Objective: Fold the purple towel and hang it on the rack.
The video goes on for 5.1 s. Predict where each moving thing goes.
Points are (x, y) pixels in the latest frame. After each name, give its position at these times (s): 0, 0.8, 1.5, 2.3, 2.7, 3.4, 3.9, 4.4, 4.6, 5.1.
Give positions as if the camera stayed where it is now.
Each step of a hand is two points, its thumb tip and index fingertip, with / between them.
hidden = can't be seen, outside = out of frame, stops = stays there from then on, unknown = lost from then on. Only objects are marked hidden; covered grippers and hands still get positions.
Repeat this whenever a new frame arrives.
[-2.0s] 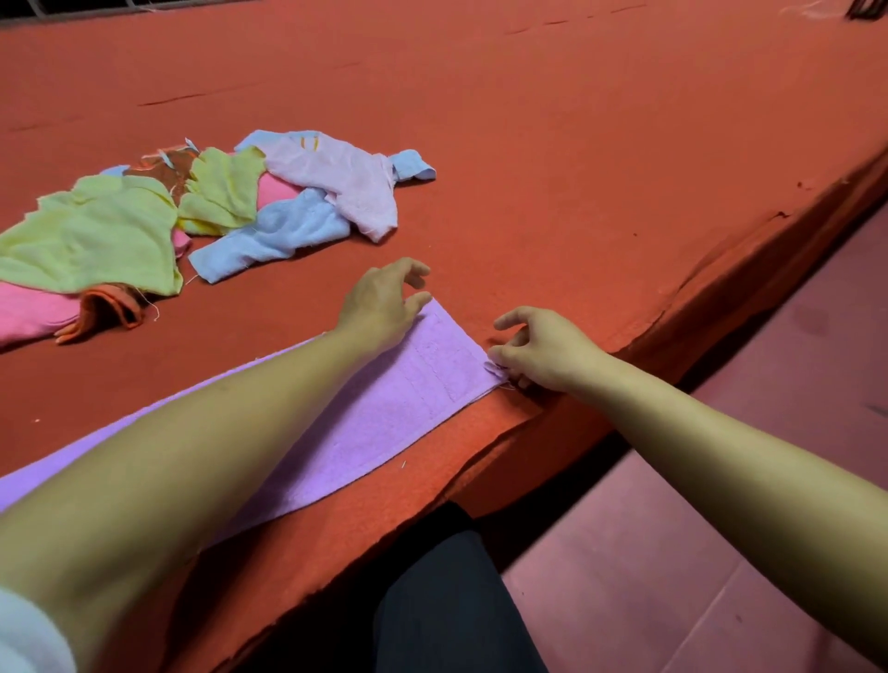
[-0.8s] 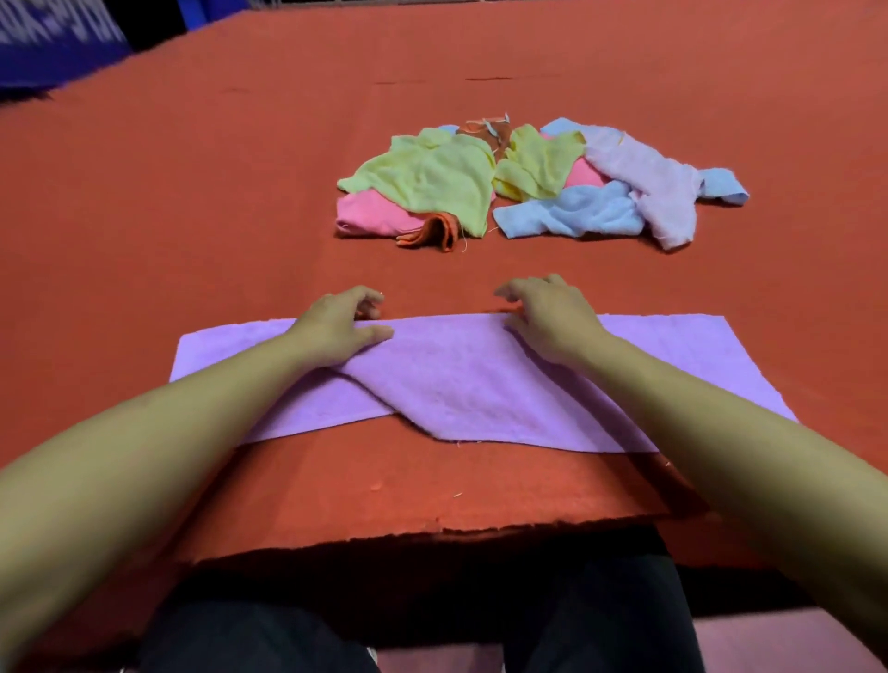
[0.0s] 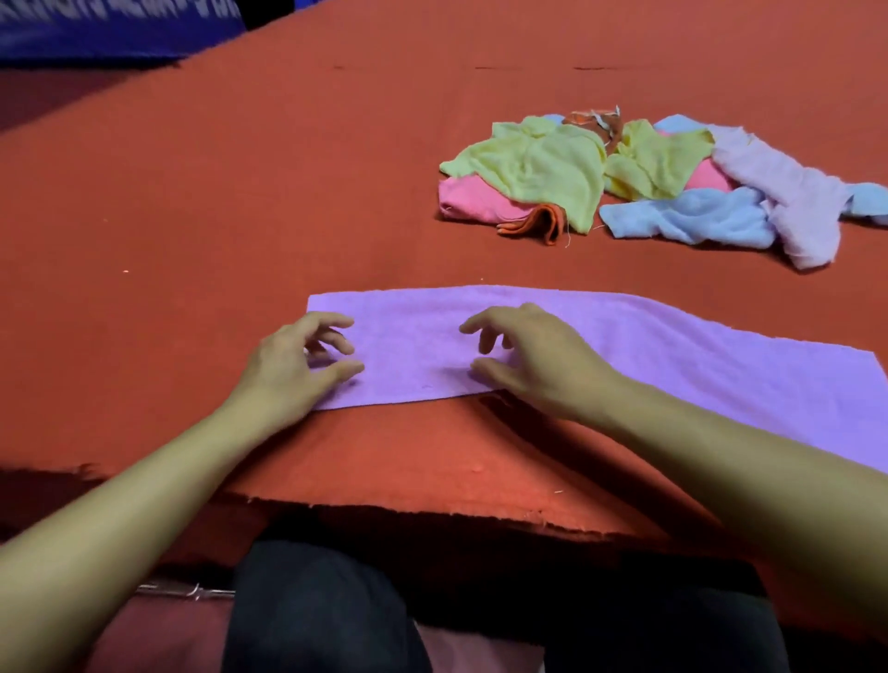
purple towel: (624, 354) (532, 349) (526, 354) (525, 343) (518, 346) (536, 342) (576, 338) (535, 328) (558, 332) (540, 326)
left hand: (358, 369)/(355, 329) (306, 338)/(311, 315) (283, 365)/(276, 326) (289, 372)/(266, 314) (285, 378)/(269, 328) (275, 368)/(249, 322) (294, 335)/(270, 276) (338, 224)/(323, 154) (363, 220)/(360, 174) (309, 228)/(299, 174)
right hand: (476, 361)/(462, 330) (329, 362)/(317, 317) (325, 351)/(321, 326) (315, 318)/(311, 281) (267, 304)/(282, 249) (285, 384)/(274, 325) (290, 338)/(287, 260) (427, 103)/(427, 29) (467, 127)/(471, 69) (489, 155)/(485, 112)

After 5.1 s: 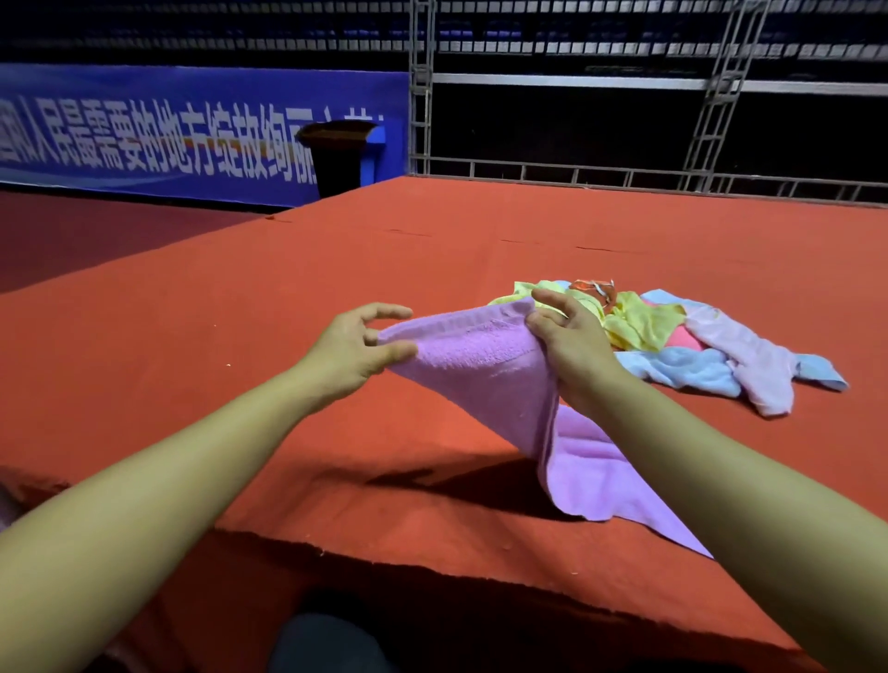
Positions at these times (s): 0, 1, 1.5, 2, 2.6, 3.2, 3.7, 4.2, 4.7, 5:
purple towel: (555, 437) (528, 326) (596, 381) outside (577, 514) (537, 505) (537, 505) (493, 468) (515, 464) (519, 461)
left hand: (414, 349)/(412, 318) (523, 144)/(515, 122) (710, 233)/(713, 238) outside (399, 450)/(394, 425) (324, 450)/(328, 420) (541, 471)/(561, 462) (741, 489)/(742, 468) (779, 523)/(781, 485) (808, 509)/(832, 482)
right hand: (527, 318)/(526, 295) (683, 172)/(684, 143) (838, 259)/(846, 223) outside (439, 381)/(428, 361) (394, 391)/(395, 363) (601, 508)/(582, 482) (837, 517)/(851, 502) (874, 574)/(856, 507) (839, 526)/(855, 483)

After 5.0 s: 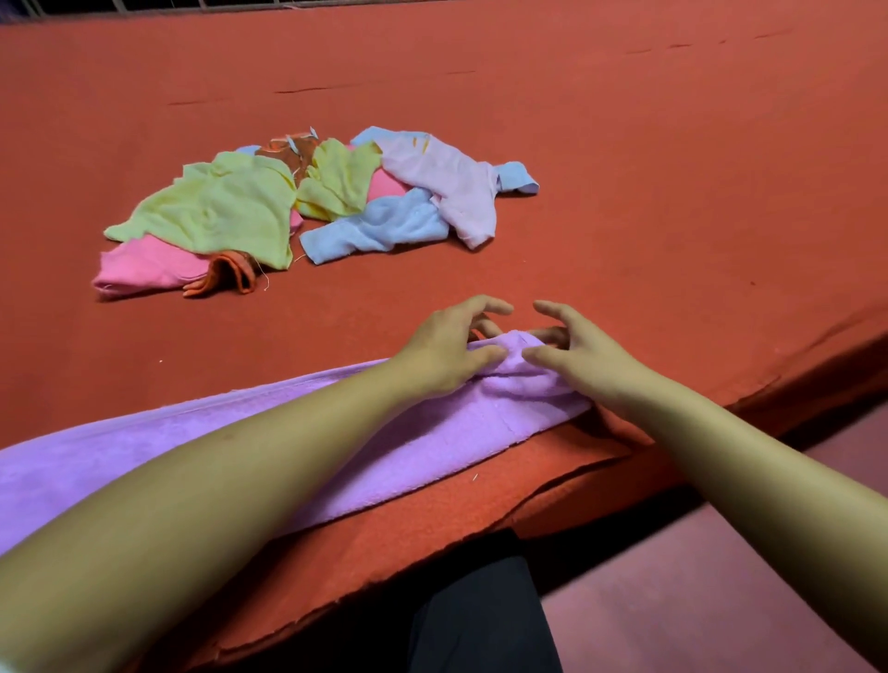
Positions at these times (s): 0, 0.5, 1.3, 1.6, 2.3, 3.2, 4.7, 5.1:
purple towel: (264, 402) (335, 472) (351, 461) (353, 461) (362, 456) (372, 444) (284, 452) (274, 459)
left hand: (496, 351)/(510, 313) (484, 340)/(502, 294) (495, 319)/(500, 300) (502, 306)/(500, 279) (523, 291)/(525, 276) (508, 289)/(516, 269) (195, 412)/(200, 383) (204, 415)/(213, 375)
right hand: (524, 355)/(534, 300) (557, 354)/(533, 281) (527, 348)/(533, 292) (540, 325)/(543, 276) (535, 307)/(542, 269) (553, 367)/(554, 321) (344, 379)/(335, 361) (317, 383)/(294, 354)

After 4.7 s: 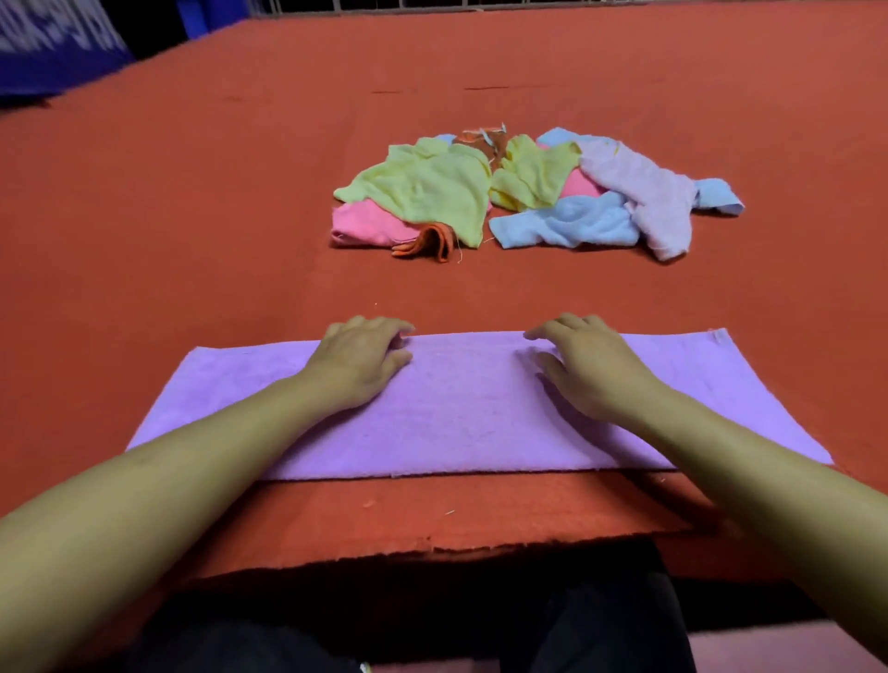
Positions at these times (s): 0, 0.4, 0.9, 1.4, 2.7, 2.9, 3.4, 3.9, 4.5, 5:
purple towel: (469, 405) (458, 409) (454, 401) (432, 390) (432, 390) (432, 390) (421, 413) (419, 383) (499, 368) (484, 379)
left hand: (408, 352)/(411, 328) (412, 356)/(423, 325) (409, 327)/(408, 304) (383, 426)/(392, 369) (207, 353)/(221, 326) (170, 440)/(179, 403) (130, 453)/(138, 412) (201, 340)/(210, 306) (295, 327)/(308, 303) (644, 428)/(662, 404)
right hand: (538, 356)/(529, 337) (507, 353)/(490, 323) (503, 333)/(494, 302) (452, 415)/(449, 366) (263, 357)/(256, 324) (218, 463)/(203, 424) (253, 460)/(232, 424) (300, 345)/(290, 303) (392, 359)/(383, 318) (762, 454)/(751, 405)

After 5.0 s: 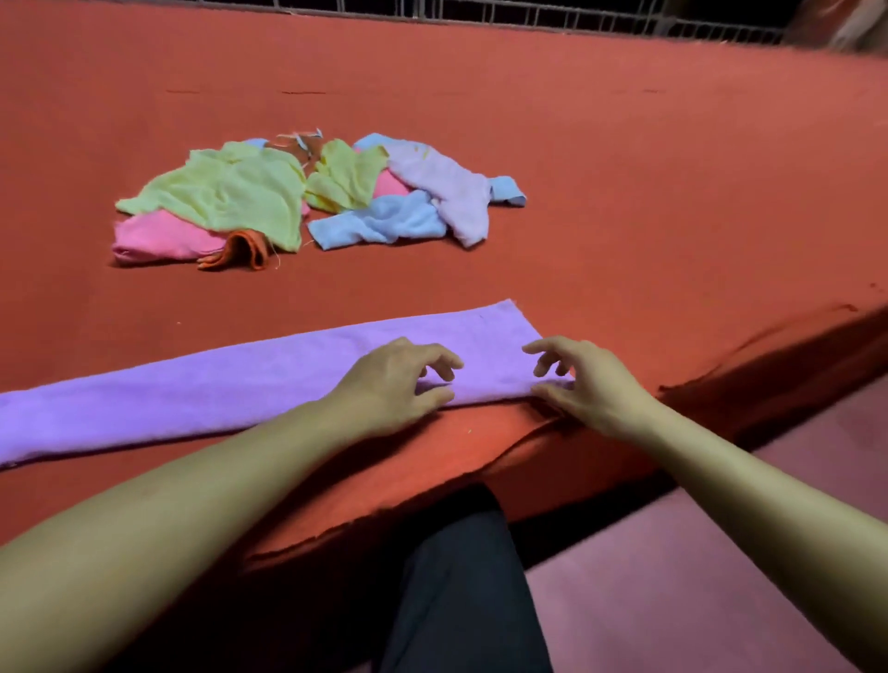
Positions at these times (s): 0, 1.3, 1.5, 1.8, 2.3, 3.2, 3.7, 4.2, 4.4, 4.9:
purple towel: (291, 377) (349, 360) (264, 363) (264, 363) (264, 363) (264, 363) (264, 363) (191, 376) (169, 374) (141, 386)
left hand: (448, 390)/(459, 367) (423, 306)/(419, 289) (362, 317)/(361, 298) (245, 357)/(245, 337) (195, 376)/(210, 354) (134, 353)/(155, 331) outside outside outside outside
right hand: (536, 391)/(523, 353) (508, 295)/(505, 268) (468, 302)/(452, 282) (352, 329)/(331, 307) (320, 360)/(304, 328) (263, 332)/(260, 315) (173, 388)/(173, 340) outside outside outside

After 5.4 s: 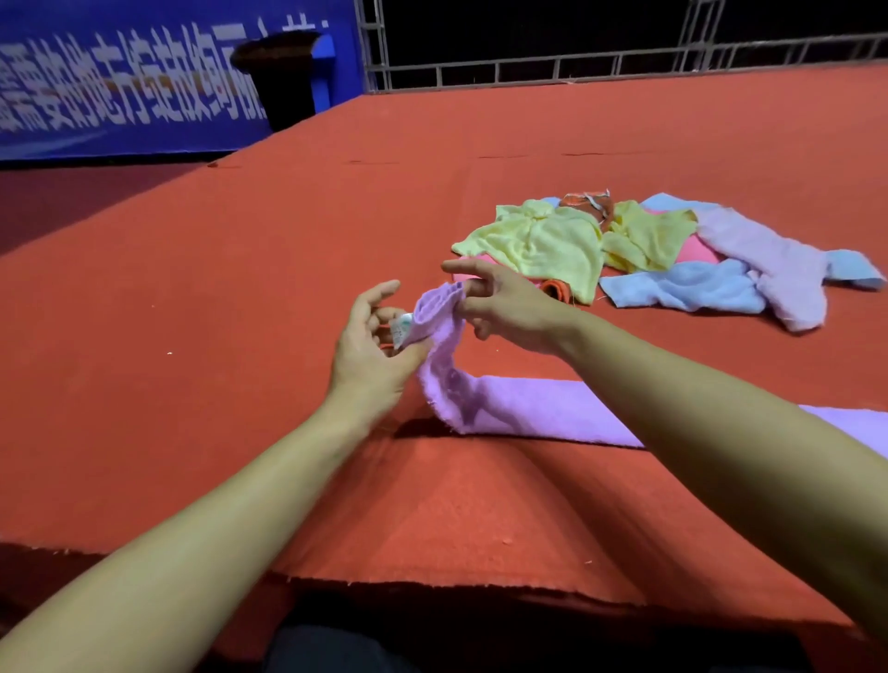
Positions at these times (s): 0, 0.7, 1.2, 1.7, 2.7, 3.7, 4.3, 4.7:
purple towel: (569, 409) (579, 411) (641, 414) (731, 416) (753, 424) stops
left hand: (427, 343)/(399, 289) (427, 315)/(397, 281) (621, 336)/(597, 291) outside/(865, 344) (716, 393)/(717, 373) (609, 446)/(606, 391) (547, 401)/(546, 367) (609, 419)/(571, 368)
right hand: (467, 315)/(446, 272) (467, 307)/(445, 268) (610, 320)/(584, 284) (848, 366)/(809, 334) (828, 392)/(782, 364) (661, 424)/(646, 405) (590, 422)/(580, 394) (597, 397)/(582, 356)

